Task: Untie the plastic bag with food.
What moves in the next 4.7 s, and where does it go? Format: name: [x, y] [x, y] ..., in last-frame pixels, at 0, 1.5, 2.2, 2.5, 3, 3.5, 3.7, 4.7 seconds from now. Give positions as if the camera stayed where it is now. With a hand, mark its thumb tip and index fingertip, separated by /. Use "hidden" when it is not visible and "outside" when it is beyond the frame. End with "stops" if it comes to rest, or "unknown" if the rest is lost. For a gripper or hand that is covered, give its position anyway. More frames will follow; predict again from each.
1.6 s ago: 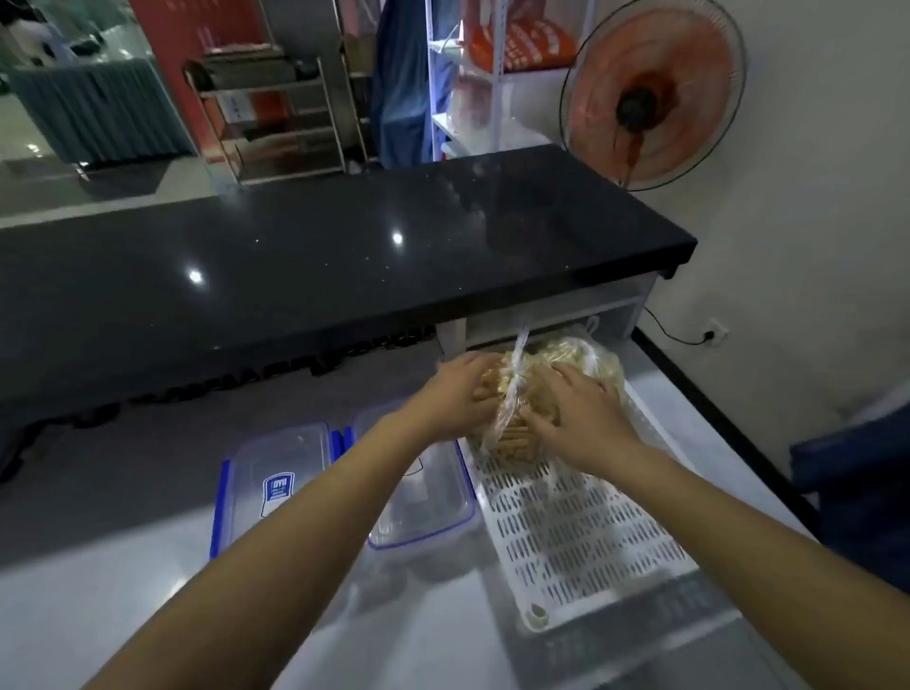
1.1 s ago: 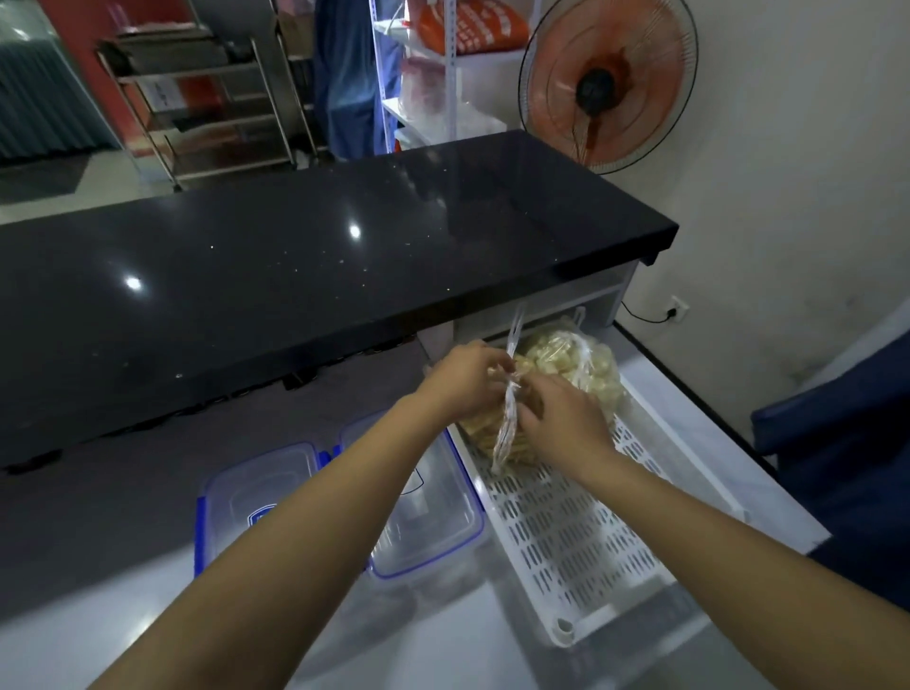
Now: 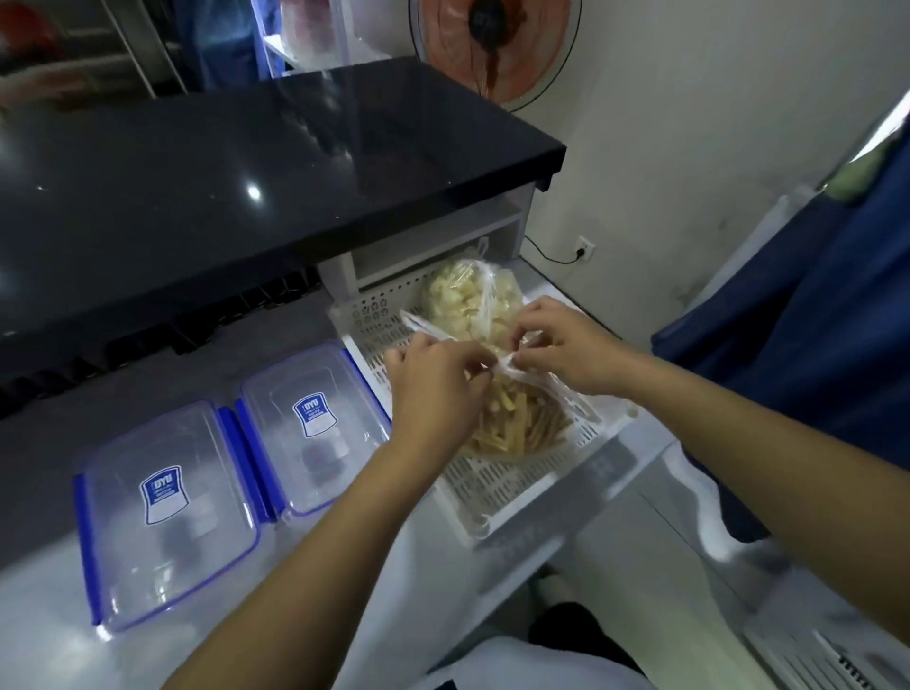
plastic bag of yellow food sticks: [512, 414] [516, 438] [514, 431] [511, 438] [529, 433] [515, 429] [516, 426] [528, 411]
left hand: [490, 361]/[498, 353] [565, 386]/[551, 379] [531, 426]/[540, 414] [542, 425]/[521, 409] [555, 370]/[547, 370] [504, 418]/[512, 411] [514, 394]/[513, 385] [510, 334]/[531, 322]
right hand: [511, 357]/[509, 354] [567, 388]/[545, 384] [567, 351]/[566, 350] [574, 377]/[557, 366] [564, 363]/[557, 364] [569, 366]/[564, 365] [569, 387]/[555, 372] [626, 280]/[620, 308]

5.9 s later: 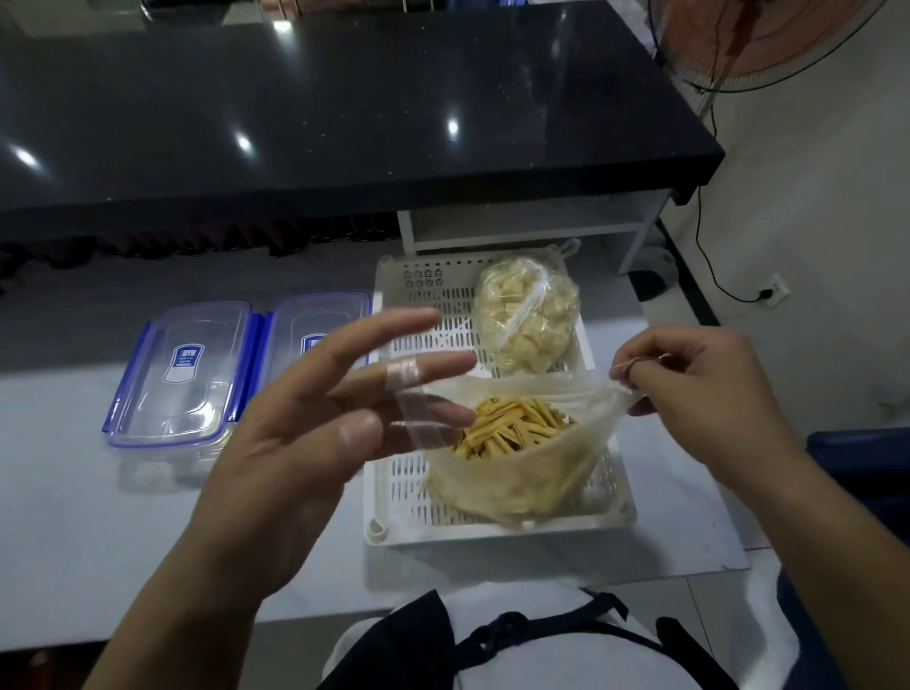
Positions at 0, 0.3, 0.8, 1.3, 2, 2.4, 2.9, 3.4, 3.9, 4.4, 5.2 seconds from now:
plastic bag of yellow food sticks: [515, 452] [509, 473] [525, 473] [510, 463] stops
plastic bag of pale food chunks: [525, 312] [525, 312] [525, 312] [525, 312] [524, 325] [518, 338] [511, 339] [503, 356] [507, 343] stops
left hand: [396, 409]/[434, 316] [363, 465]/[429, 409] [248, 389]/[428, 374] [382, 387]/[426, 374] [524, 283]/[545, 260] [525, 294]/[526, 286] [493, 293]/[493, 283] [511, 313]/[513, 302] [512, 278]/[514, 277] [468, 319]/[470, 315] [501, 266]/[498, 269]
right hand: [634, 371]/[611, 378] [678, 418]/[668, 398] [820, 316]/[652, 372] [701, 346]/[655, 321] [528, 285]/[539, 266] [519, 312]/[526, 292] [531, 288]/[520, 280] [510, 324]/[509, 314] [518, 285]/[524, 282] [540, 308]/[543, 315] [506, 270]/[512, 282]

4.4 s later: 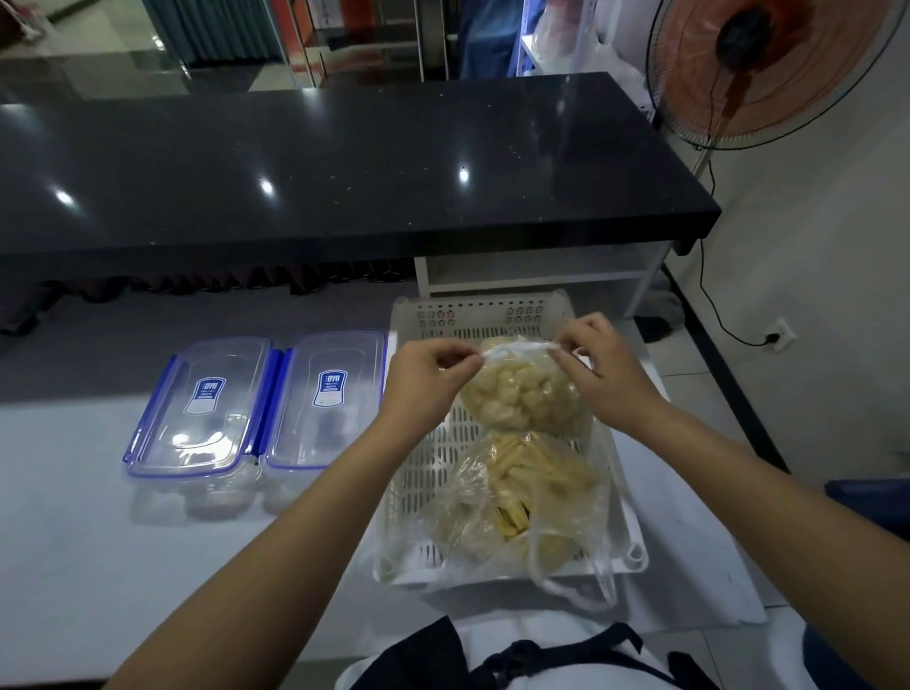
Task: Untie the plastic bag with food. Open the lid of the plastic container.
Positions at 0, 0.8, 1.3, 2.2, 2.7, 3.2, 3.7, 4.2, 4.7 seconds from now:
plastic bag of pale food chunks: [522, 388] [519, 383] [514, 390] [511, 386] [509, 381] [510, 316] [499, 325] stops
left hand: [481, 360]/[483, 356] [514, 311]/[511, 313] [472, 363]/[468, 362] [444, 330]/[453, 320] [421, 247]/[433, 229] [397, 140]/[437, 148] [428, 221]/[439, 214] [474, 450]/[439, 386] [432, 619]/[380, 540]
right hand: [550, 351]/[553, 357] [519, 315]/[524, 325] [558, 368]/[555, 380] [582, 328]/[574, 330] [629, 270]/[620, 253] [690, 137]/[635, 140] [624, 223]/[594, 219] [494, 440]/[490, 382] [450, 586]/[418, 502]

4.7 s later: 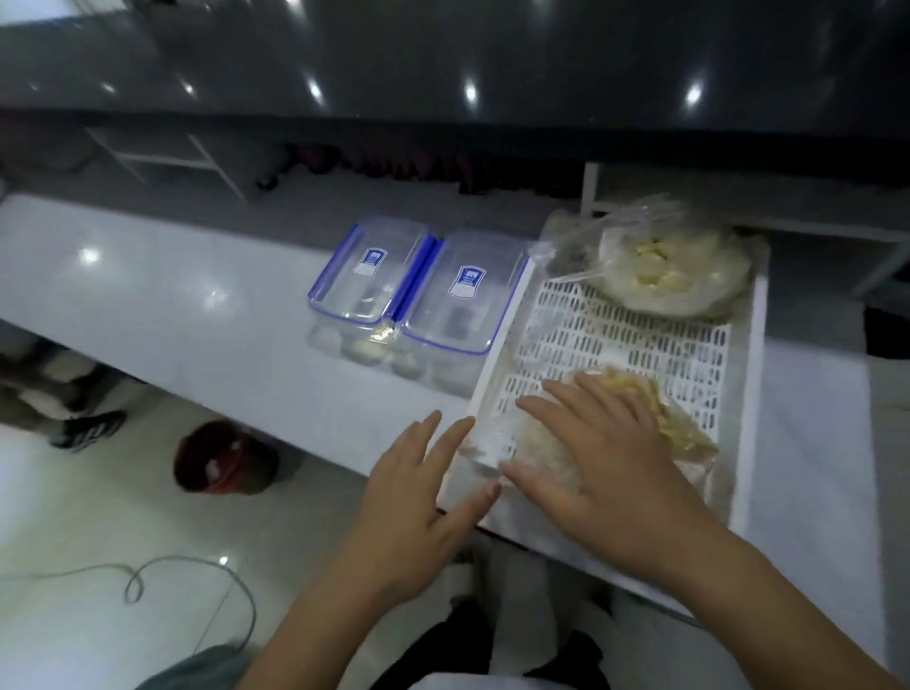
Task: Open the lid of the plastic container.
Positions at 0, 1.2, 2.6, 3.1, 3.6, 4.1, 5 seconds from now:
clear container with blue latches: [371, 293] [371, 293] [252, 331] [246, 336] [249, 335] [249, 335] [262, 339]
clear blue-rimmed lid with label: [370, 265] [370, 265] [251, 316] [243, 320] stops
left hand: [489, 488]/[468, 415] [233, 424]/[254, 367] [206, 317]/[225, 295] [198, 319]/[220, 296] [187, 316]/[208, 293] [195, 329]/[225, 283] [239, 339]/[264, 297]
right hand: [511, 463]/[510, 394] [307, 364]/[337, 327] [211, 337]/[243, 304] [200, 339]/[232, 308] [193, 335]/[232, 307] [232, 324]/[268, 300] [278, 340]/[289, 328]

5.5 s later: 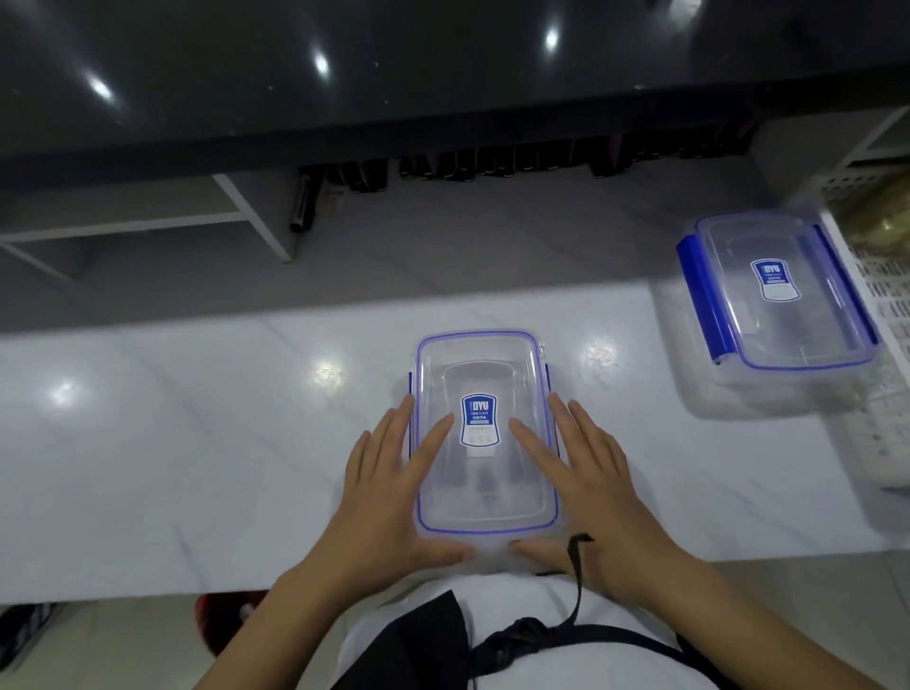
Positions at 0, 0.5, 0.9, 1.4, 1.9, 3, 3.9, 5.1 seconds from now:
clear blue-rimmed lid with label: [481, 425] [437, 360] [401, 354] [240, 400] [174, 385] [161, 388] stops
clear container with blue latches: [773, 314] [773, 314] [773, 314] [773, 314] [773, 314] [773, 314] [763, 316] [688, 416]
clear blue-rimmed lid with label: [775, 283] [775, 283] [775, 283] [775, 283] [775, 283] [775, 283] [790, 291] [741, 409]
left hand: [480, 553]/[447, 416] [441, 470]/[403, 355] [420, 476]/[370, 352] [274, 527]/[206, 408] [150, 486]/[139, 386] [354, 521]/[355, 419] [636, 476]/[618, 399] [652, 421]/[634, 382]
right hand: [503, 542]/[514, 420] [452, 464]/[468, 354] [438, 466]/[438, 345] [313, 498]/[267, 387] [170, 473]/[182, 376] [400, 553]/[443, 491] [725, 329]/[736, 283] [731, 429]/[719, 366]

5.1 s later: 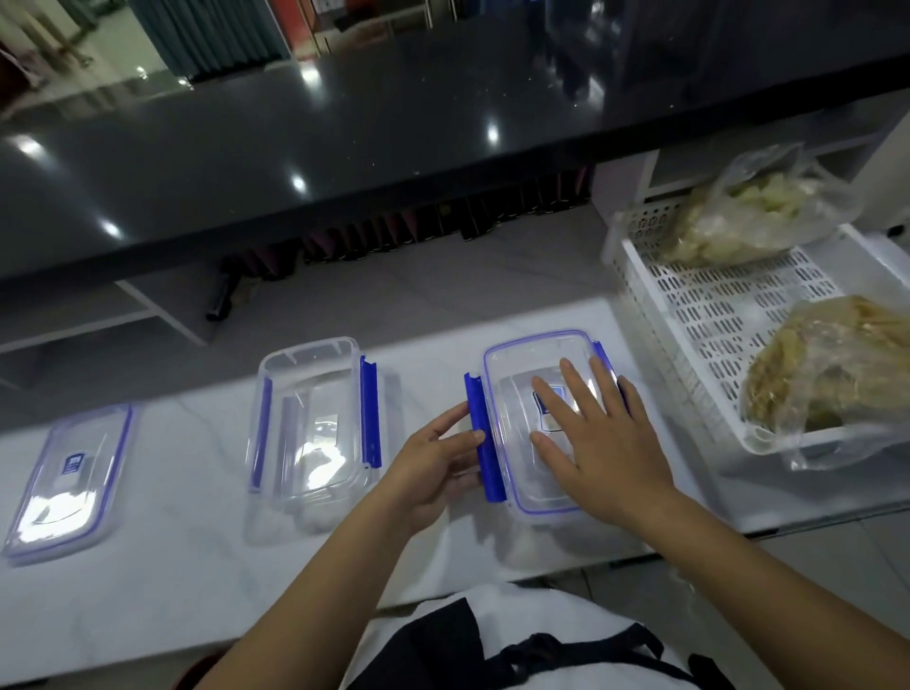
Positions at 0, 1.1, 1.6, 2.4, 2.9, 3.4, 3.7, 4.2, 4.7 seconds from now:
clear container with blue latches: [552, 432] [520, 441] [528, 392] stops
clear blue-rimmed lid with label: [552, 413] [510, 420] [523, 397] [534, 353] [309, 382] [13, 487] [7, 479] [17, 476] [0, 480]
left hand: [484, 436]/[478, 405] [536, 422]/[510, 371] [539, 434]/[490, 346] [547, 444]/[505, 352] [350, 501]/[291, 390] [45, 599]/[11, 493] [12, 570]/[9, 478] [46, 565]/[33, 475] [152, 619]/[158, 544]
right hand: [539, 431]/[542, 379] [581, 438]/[570, 408] [551, 498]/[551, 399] [563, 446]/[576, 356] [366, 481]/[356, 383] [74, 579]/[62, 485] [46, 564]/[59, 484] [61, 551]/[79, 484] [157, 611]/[222, 545]

